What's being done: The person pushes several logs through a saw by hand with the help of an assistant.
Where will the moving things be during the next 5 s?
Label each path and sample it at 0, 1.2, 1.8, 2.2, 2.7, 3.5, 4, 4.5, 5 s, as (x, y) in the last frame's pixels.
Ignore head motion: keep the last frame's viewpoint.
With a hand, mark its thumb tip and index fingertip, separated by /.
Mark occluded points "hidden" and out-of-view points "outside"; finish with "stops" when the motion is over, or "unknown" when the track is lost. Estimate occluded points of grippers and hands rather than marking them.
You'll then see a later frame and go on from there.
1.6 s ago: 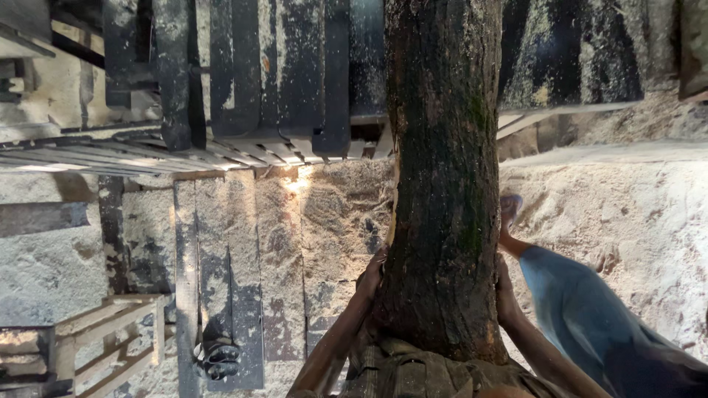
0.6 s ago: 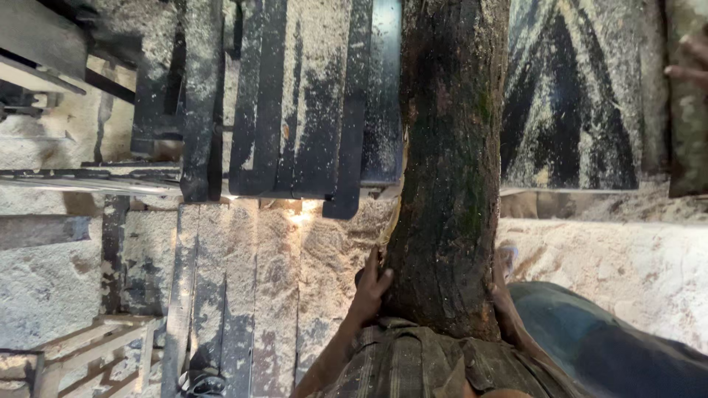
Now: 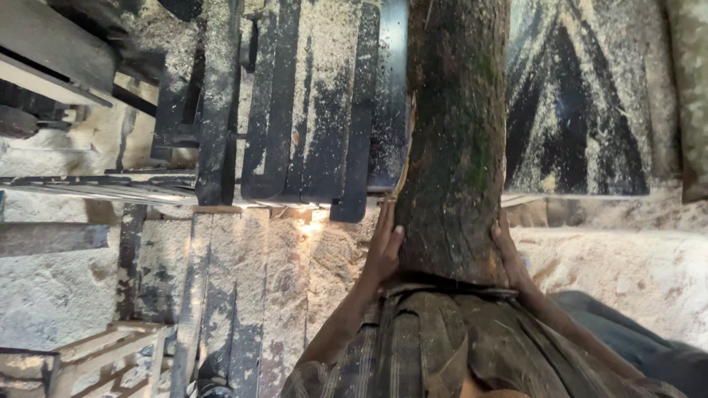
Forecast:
dark mossy log: (454, 144) (455, 109) (449, 77) (447, 60) (432, 36) hidden hidden (483, 112) (451, 175)
dark wooden guide plank: (358, 111) (358, 111) (358, 111) (358, 111) (359, 103) (419, 211) (378, 155) (388, 174) (388, 174)
left hand: (400, 226)/(389, 198) (394, 181)/(393, 166) (390, 110)/(391, 96) (389, 67)/(380, 52) (374, 190)/(338, 175) (420, 311)/(415, 287) (375, 255)/(351, 246) (419, 161)/(439, 171) (402, 244)/(416, 249)
right hand: (497, 234)/(497, 206) (517, 212)/(503, 175) (505, 128)/(496, 104) (507, 77)/(497, 61) (501, 12)/(484, 16) (416, 257)/(436, 227) (379, 192)/(388, 166) (496, 124)/(509, 108) (485, 232)/(498, 209)

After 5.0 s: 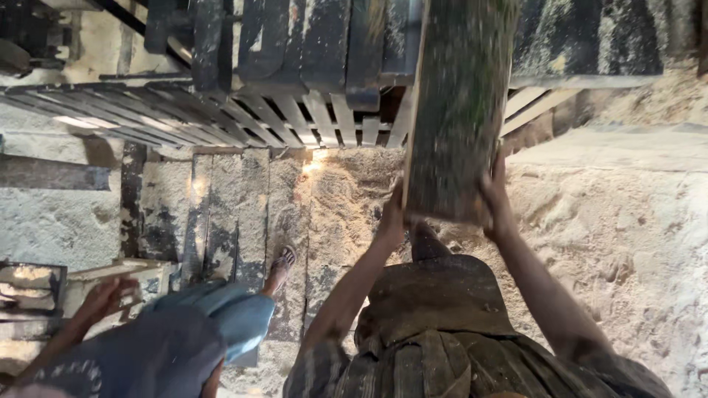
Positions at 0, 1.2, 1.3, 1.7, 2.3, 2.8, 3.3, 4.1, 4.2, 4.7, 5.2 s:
dark mossy log: (457, 111) (456, 223) (453, 223) (452, 215) (437, 194) (432, 164) (430, 119) (435, 62) (438, 57) (430, 97) (431, 63)
left hand: (398, 185)/(412, 191) (389, 324)/(402, 321) (387, 324)/(402, 321) (383, 314)/(394, 302) (371, 193)/(373, 161) (398, 184)/(383, 138) (394, 139)/(382, 95) (398, 71)/(386, 32) (396, 65)/(385, 26) (375, 139)/(381, 111) (363, 166)/(377, 134)
right hand: (487, 172)/(503, 149) (490, 307)/(462, 300) (490, 309)/(463, 300) (485, 305)/(460, 299) (474, 284)/(461, 266) (466, 257)/(466, 237) (461, 217)/(471, 191) (465, 155)/(479, 133) (466, 149)/(479, 129) (470, 175)/(471, 141) (479, 170)/(474, 146)

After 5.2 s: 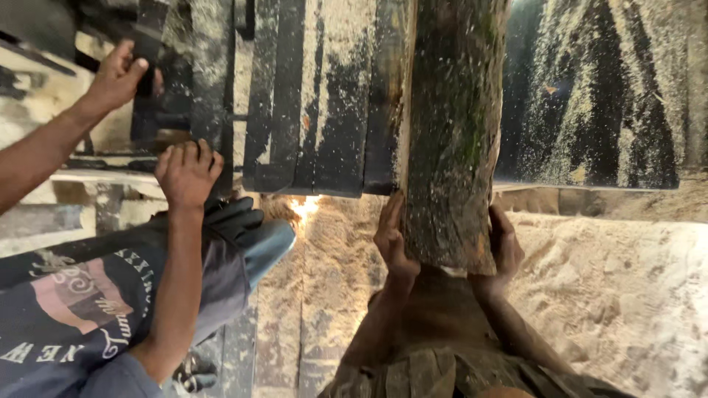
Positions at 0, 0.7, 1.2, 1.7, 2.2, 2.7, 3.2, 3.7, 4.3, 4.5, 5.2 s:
dark mossy log: (454, 135) (456, 83) (452, 60) (455, 19) outside (483, 32) (517, 74) (503, 193) (449, 304) (440, 293) (440, 257)
left hand: (392, 233)/(401, 199) (393, 129)/(404, 99) (395, 59)/(400, 34) outside outside (328, 152)/(311, 137) (397, 209)/(405, 206) (469, 239)/(496, 238) (409, 386)/(405, 366) (392, 360)/(421, 369) (391, 333)/(409, 327)
right hand: (506, 236)/(496, 210) (526, 129)/(509, 111) (523, 59)/(505, 48) outside outside (565, 73)/(578, 66) (581, 78)/(594, 57) (491, 217)/(536, 160) outside/(461, 333) (416, 380)/(452, 315) (412, 344)/(453, 282)

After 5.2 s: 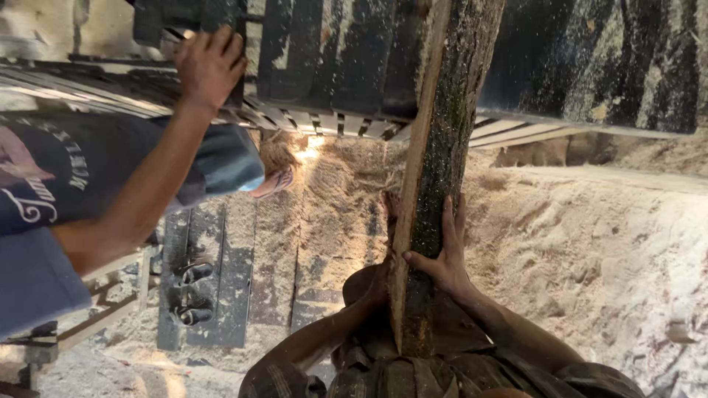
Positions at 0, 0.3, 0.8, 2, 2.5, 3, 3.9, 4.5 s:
dark mossy log: (439, 175) (435, 162) (432, 134) (432, 77) (444, 98) (440, 47) outside outside
left hand: (381, 259)/(399, 256) (383, 244)/(398, 238) (388, 216)/(398, 206) (382, 167)/(403, 168) (423, 214)/(410, 155) (432, 189)/(414, 137) (433, 71)/(414, 30) outside
right hand: (404, 257)/(451, 197) (402, 246)/(449, 185) (401, 217)/(447, 157) (408, 146)/(456, 95) (450, 189)/(450, 160) (457, 182)/(455, 147) (458, 77)/(455, 53) (482, 18)/(477, 4)

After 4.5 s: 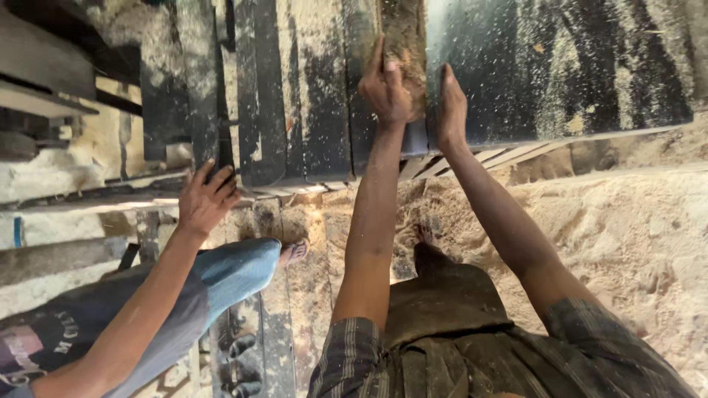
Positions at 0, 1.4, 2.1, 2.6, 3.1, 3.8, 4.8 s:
pale lichen-spotted log: hidden hidden hidden outside (630, 128) (569, 115) (614, 157)
left hand: (387, 66)/(379, 38) (247, 134)/(254, 114) (208, 162)/(200, 131) (410, 169)/(413, 160) (515, 167)/(536, 183) (433, 191)/(448, 191) (516, 174)/(530, 171)

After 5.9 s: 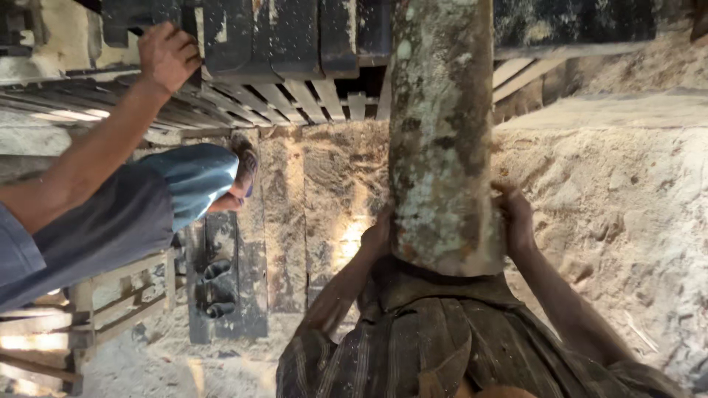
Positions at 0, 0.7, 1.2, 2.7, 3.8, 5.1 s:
pale lichen-spotted log: (445, 135) (437, 116) (424, 76) outside outside outside
left hand: (391, 216)/(404, 207) (390, 199)/(390, 186) (379, 163)/(384, 156) (387, 89)/(381, 92) outside/(371, 13) outside
right hand: (498, 195)/(492, 182) (493, 215)/(466, 208) (477, 189)/(458, 194) (480, 118)/(483, 99) (481, 16)/(472, 9) outside

